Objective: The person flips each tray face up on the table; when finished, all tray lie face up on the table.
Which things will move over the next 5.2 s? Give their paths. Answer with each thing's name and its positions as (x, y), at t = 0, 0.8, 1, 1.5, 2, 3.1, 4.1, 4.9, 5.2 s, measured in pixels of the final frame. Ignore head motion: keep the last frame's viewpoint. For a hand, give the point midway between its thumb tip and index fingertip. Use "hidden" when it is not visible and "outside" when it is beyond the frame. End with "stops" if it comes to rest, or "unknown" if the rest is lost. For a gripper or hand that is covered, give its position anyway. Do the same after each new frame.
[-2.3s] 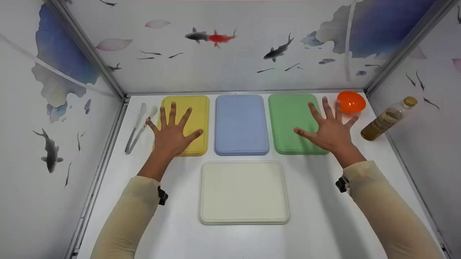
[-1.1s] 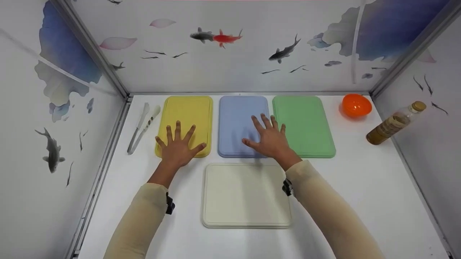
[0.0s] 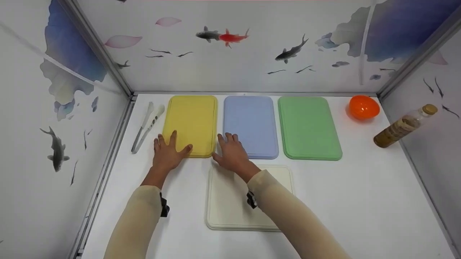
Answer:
yellow tray: (190, 125) (190, 125) (190, 125) (188, 124) (188, 117) (195, 108) (200, 106) (207, 104) (209, 104)
left hand: (186, 139) (182, 138) (182, 137) (178, 134) (172, 122) (188, 118) (202, 120) (211, 119) (211, 119)
right hand: (219, 145) (209, 151) (209, 153) (207, 156) (205, 153) (207, 143) (204, 117) (207, 111) (210, 111)

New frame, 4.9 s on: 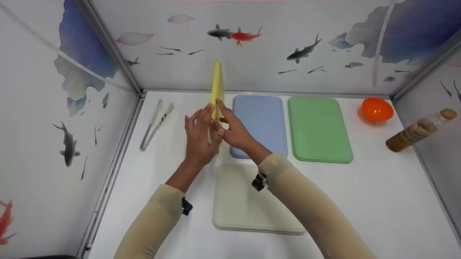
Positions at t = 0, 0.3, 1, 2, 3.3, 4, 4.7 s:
yellow tray: (218, 103) (220, 103) (224, 106) (223, 105) (201, 113) (194, 120) (196, 125)
left hand: (222, 119) (222, 119) (216, 130) (216, 127) (192, 130) (191, 137) (193, 140)
right hand: (218, 111) (220, 110) (226, 112) (236, 110) (222, 136) (212, 142) (212, 146)

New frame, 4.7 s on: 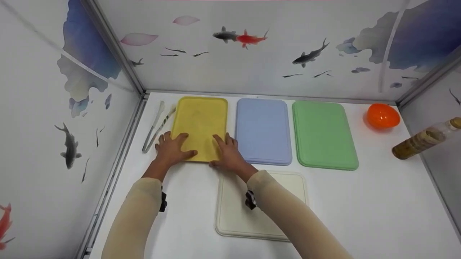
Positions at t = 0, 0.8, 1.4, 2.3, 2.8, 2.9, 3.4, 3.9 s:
left hand: (195, 144) (196, 144) (196, 143) (196, 143) (196, 144) (197, 143) (236, 136) (250, 146)
right hand: (215, 150) (215, 152) (216, 151) (220, 148) (248, 144) (255, 144) (280, 143) (287, 147)

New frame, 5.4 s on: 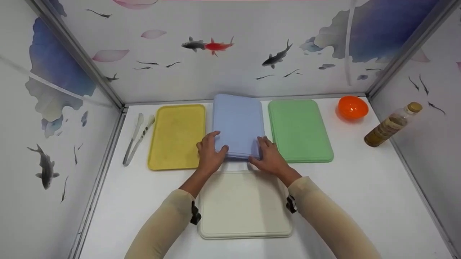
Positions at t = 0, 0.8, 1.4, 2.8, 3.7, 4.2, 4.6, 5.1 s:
blue tray: (238, 127) (233, 118) (236, 112) (249, 112) (257, 113) (251, 115) (245, 120) (241, 122)
left hand: (227, 139) (225, 127) (240, 125) (246, 117) (252, 128) (244, 130) (232, 128) (232, 135)
right hand: (258, 148) (249, 142) (249, 138) (253, 113) (277, 110) (278, 114) (275, 124) (263, 139)

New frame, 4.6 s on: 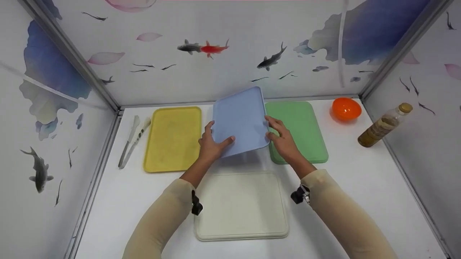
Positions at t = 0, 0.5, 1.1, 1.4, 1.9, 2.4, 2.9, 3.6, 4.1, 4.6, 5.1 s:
blue tray: (241, 122) (237, 124) (235, 130) (235, 133) stops
left hand: (228, 130) (227, 137) (233, 152) (233, 153) (234, 154) (235, 156) (234, 158) (235, 157) (234, 158) (260, 145) (286, 141)
right hand: (270, 125) (259, 141) (251, 150) (251, 153) (250, 154) (250, 154) (249, 156) (249, 156) (249, 156) (274, 142) (310, 146)

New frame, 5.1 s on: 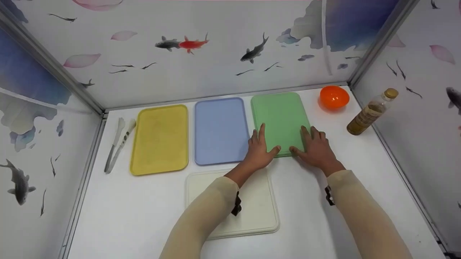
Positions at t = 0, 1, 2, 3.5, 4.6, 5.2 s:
green tray: (282, 124) (281, 122) (278, 115) (282, 107) (291, 107) (294, 106)
left hand: (274, 135) (273, 138) (269, 131) (290, 117) (300, 109) (299, 111)
right hand: (299, 138) (299, 138) (296, 133) (295, 124) (295, 93) (299, 102)

